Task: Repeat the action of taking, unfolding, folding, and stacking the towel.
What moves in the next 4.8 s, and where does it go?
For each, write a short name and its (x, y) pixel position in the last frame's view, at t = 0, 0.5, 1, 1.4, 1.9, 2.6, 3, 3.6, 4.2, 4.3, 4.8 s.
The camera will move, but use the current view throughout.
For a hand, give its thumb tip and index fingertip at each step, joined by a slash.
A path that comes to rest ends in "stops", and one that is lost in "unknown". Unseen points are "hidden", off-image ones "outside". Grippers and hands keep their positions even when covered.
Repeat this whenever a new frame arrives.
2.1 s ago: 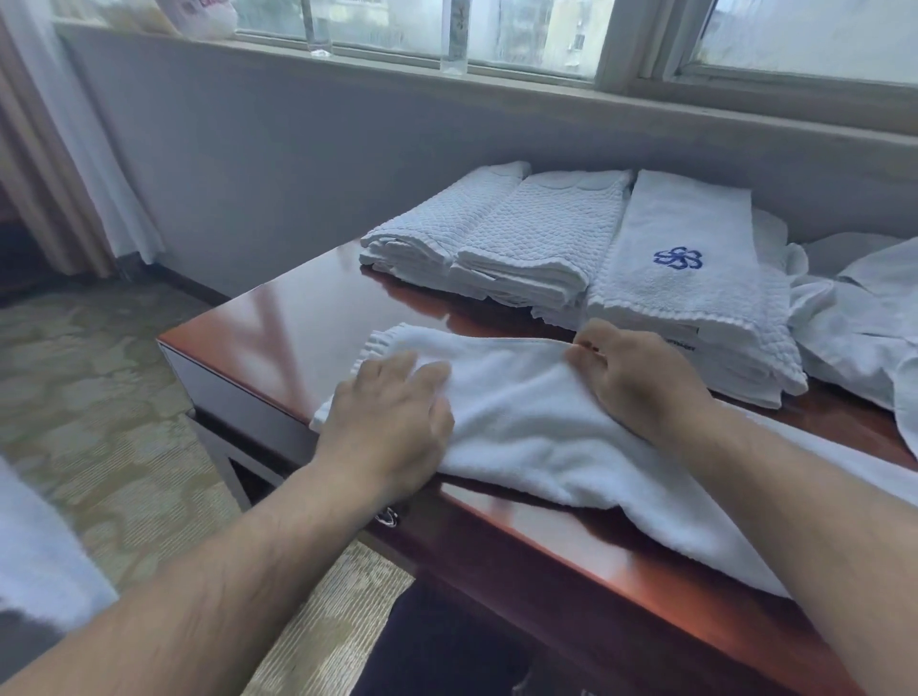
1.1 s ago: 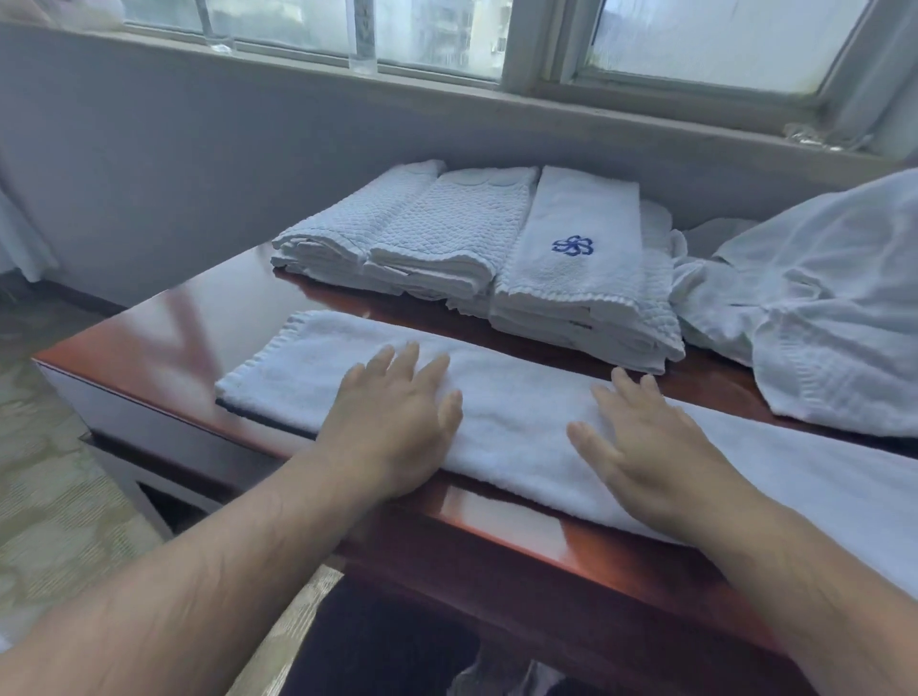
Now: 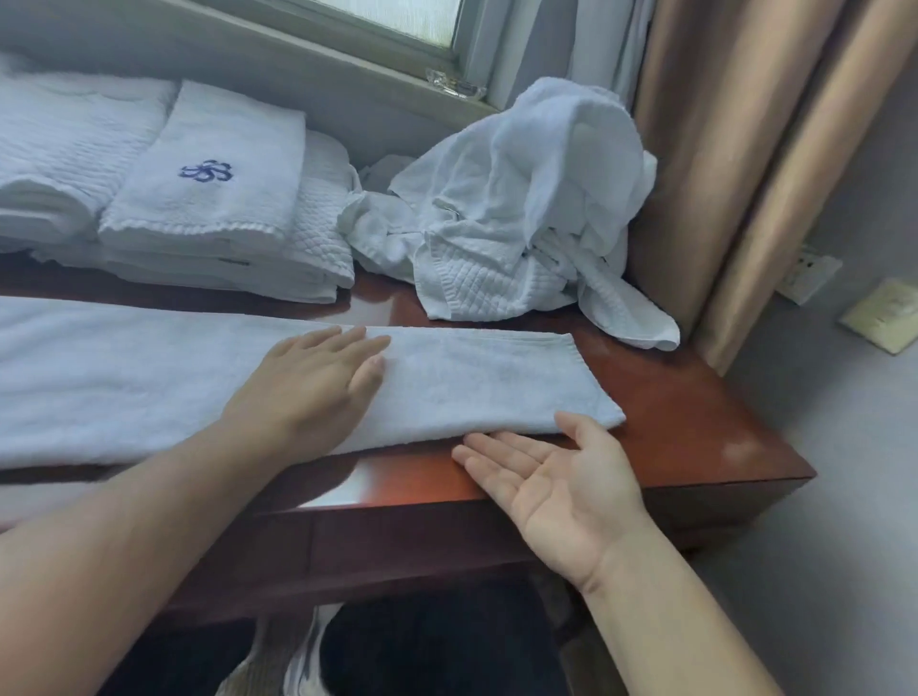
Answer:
white towel with red flower emblem: (222, 385) (215, 382) (188, 369) (30, 354) outside outside (19, 394) (32, 414) (91, 382) (83, 349) (54, 249)
left hand: (378, 352)/(389, 333) (374, 352)/(379, 327) (133, 295)/(153, 319) outside outside outside outside outside outside outside outside
right hand: (543, 412)/(486, 440) (559, 347)/(570, 356) (189, 408)/(164, 393) (57, 392)/(18, 391) outside (38, 355)/(90, 303) (146, 336)/(145, 301) (257, 351)/(244, 362) (193, 290)/(236, 248) (181, 245)/(196, 202) (141, 106)/(125, 57)

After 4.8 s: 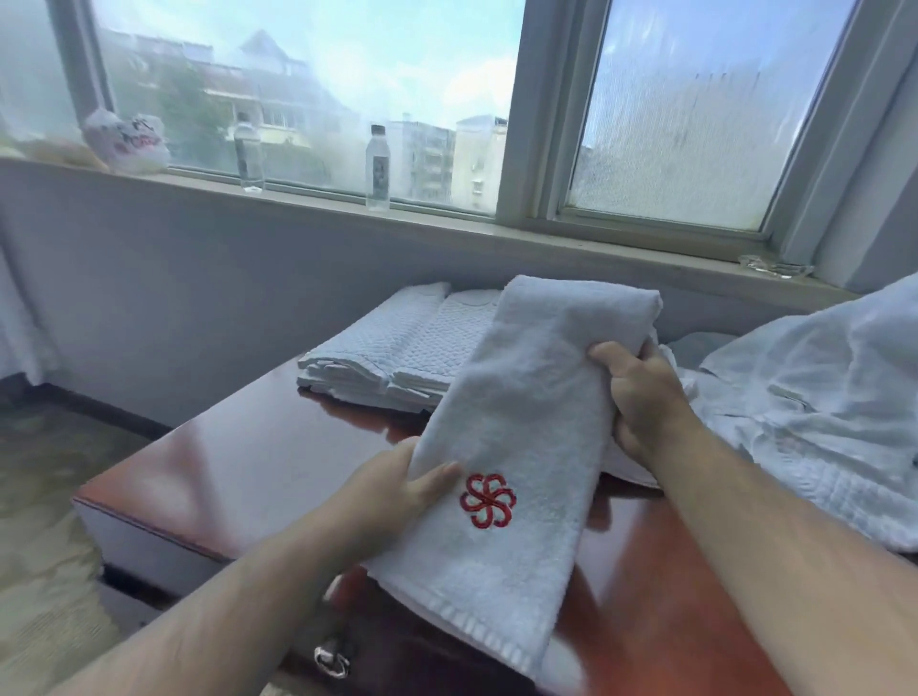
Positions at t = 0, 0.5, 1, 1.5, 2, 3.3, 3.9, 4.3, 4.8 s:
white towel with red flower emblem: (524, 445) (475, 322) (475, 346) (486, 346) (485, 346) (604, 322) stops
left hand: (466, 459)/(458, 470) (429, 298)/(432, 315) (423, 320)/(424, 344) (443, 317)/(440, 312) (487, 346)/(456, 320) (820, 488)/(821, 466) (837, 487)/(826, 450) (874, 490)/(843, 443) (861, 513)/(833, 439)
right hand: (587, 349)/(587, 321) (526, 253)/(527, 238) (529, 301)/(533, 304) (507, 285)/(508, 283) (485, 303)/(490, 291) (898, 476)/(884, 492) outside outside outside

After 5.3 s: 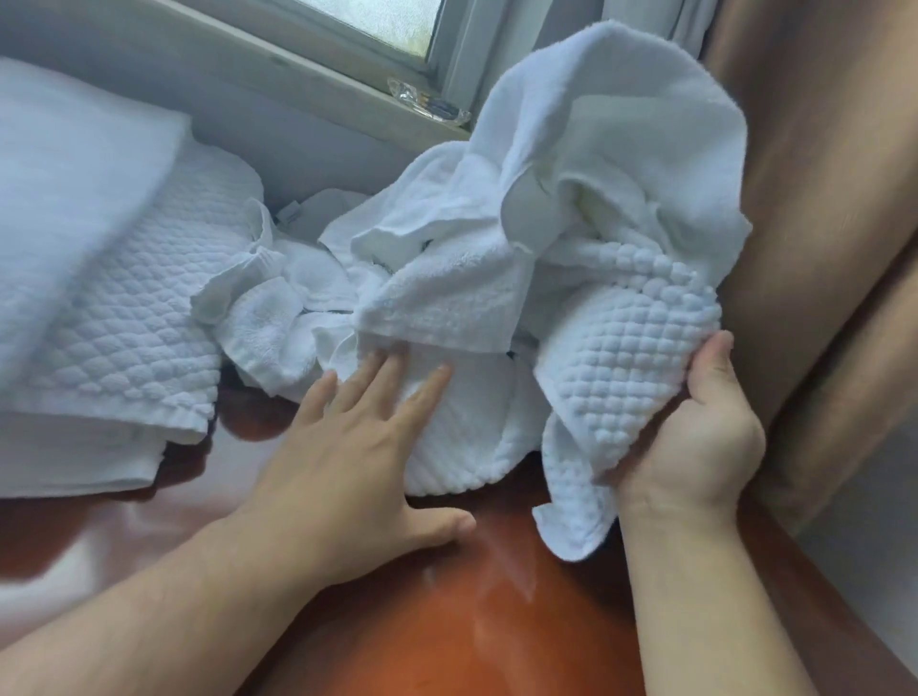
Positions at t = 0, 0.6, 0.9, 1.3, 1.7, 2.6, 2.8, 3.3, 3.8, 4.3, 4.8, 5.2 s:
white waffle-textured towel: (617, 366) (513, 468) (513, 468) (537, 512) (444, 503) (406, 454) (398, 508) (386, 462) (113, 670) outside outside outside
bunch of crumpled white towels: (545, 208) (560, 250) (562, 254) (559, 222) (532, 225) (556, 231) (555, 245) (570, 240) (536, 301) stops
left hand: (487, 518)/(446, 335) (446, 411)/(425, 298) (474, 355)/(458, 318) (434, 339)/(526, 252) (358, 346)/(370, 325) (393, 270)/(393, 242) (383, 371)/(343, 319) (288, 308)/(318, 243) (77, 447)/(142, 320) unknown
right hand: (700, 334)/(647, 295) (624, 339)/(597, 291) (725, 352)/(647, 340) (582, 255)/(505, 262) (549, 231)/(496, 263) (573, 163)/(537, 211) (557, 177)/(517, 231) (515, 146)/(497, 198) (331, 292)/(356, 354) (57, 589)/(172, 530) (621, 579)/(658, 485) outside/(327, 481)

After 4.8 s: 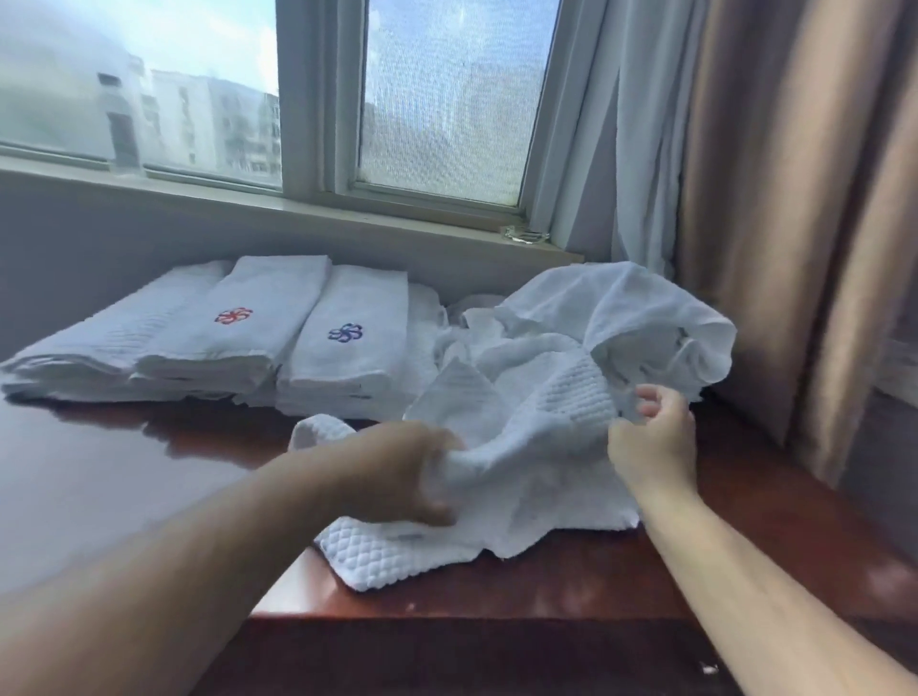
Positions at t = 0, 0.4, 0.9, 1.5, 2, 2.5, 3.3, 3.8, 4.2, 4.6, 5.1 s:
white waffle-textured towel: (495, 481) (468, 504) (469, 499) (451, 488) (426, 504) (423, 519) (377, 541) (340, 548) (414, 555) (426, 557) (428, 557)
left hand: (453, 505)/(468, 444) (418, 516)/(388, 433) (383, 517)/(360, 484) (430, 531)/(430, 471) (373, 527)/(341, 503) (334, 496)/(296, 481) (292, 456)/(275, 481) (222, 480)/(195, 446) (443, 486)/(435, 449) (466, 510)/(455, 459) (463, 505)/(455, 458)
right hand: (620, 423)/(635, 392) (472, 480)/(504, 412) (514, 418)/(530, 435) (603, 417)/(589, 379) (421, 541)/(454, 504) (433, 505)/(472, 518) (398, 458)/(433, 473) (314, 492)/(326, 459) (531, 467)/(566, 455) (591, 415)/(589, 410) (557, 450)/(587, 461)

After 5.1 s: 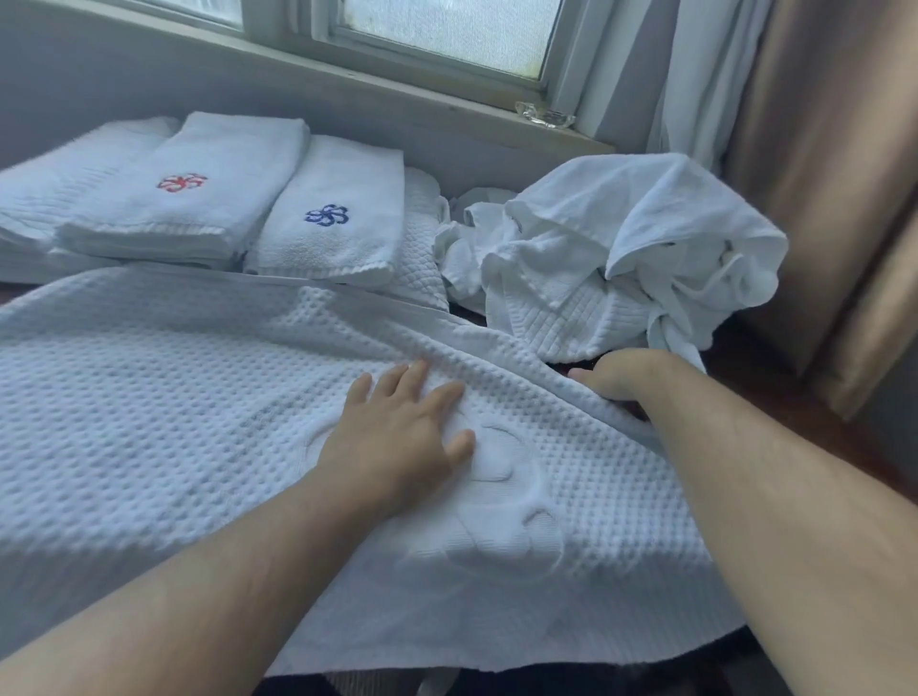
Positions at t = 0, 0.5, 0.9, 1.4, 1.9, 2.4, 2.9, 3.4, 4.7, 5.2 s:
white waffle-textured towel: (423, 474) (422, 468) (427, 469) (465, 455) (471, 453) (473, 464) (497, 501) (510, 514) (499, 510) (499, 507)
left hand: (468, 424)/(459, 371) (469, 422)/(461, 370) (473, 414)/(462, 362) (513, 349)/(522, 303) (515, 333)/(512, 324) (493, 345)/(514, 340) (566, 449)/(566, 440) (572, 498)/(559, 492) (572, 500)/(570, 492) (576, 498)/(559, 488)
right hand: (570, 368)/(598, 382) (692, 286)/(662, 310) (663, 344)/(636, 366) (660, 339)/(648, 363) (696, 324)/(667, 330) (652, 321)/(640, 320) (768, 393)/(760, 393) (813, 447)/(809, 450) (817, 467)/(901, 442) (642, 431)/(653, 416)

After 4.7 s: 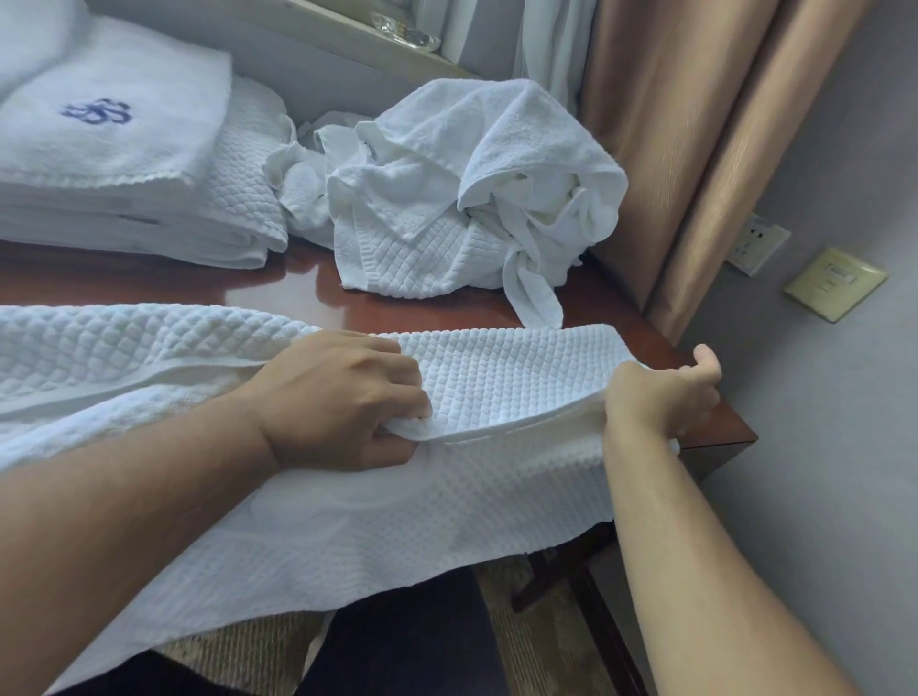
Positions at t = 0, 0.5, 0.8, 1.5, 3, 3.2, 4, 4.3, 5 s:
white waffle-textured towel: (344, 452) (343, 449) (279, 454) (232, 451) (161, 435) (174, 435) (214, 466) (250, 445) (260, 440)
left hand: (407, 429)/(408, 422) (411, 426)/(397, 420) (318, 416)/(332, 315) outside outside outside (190, 353)/(225, 332) (253, 370)/(244, 301) outside
right hand: (640, 380)/(702, 352) (493, 361)/(510, 347) (484, 348)/(502, 335) outside outside (95, 426)/(44, 352) (375, 358)/(389, 398) (400, 351)/(437, 318) outside/(17, 351)

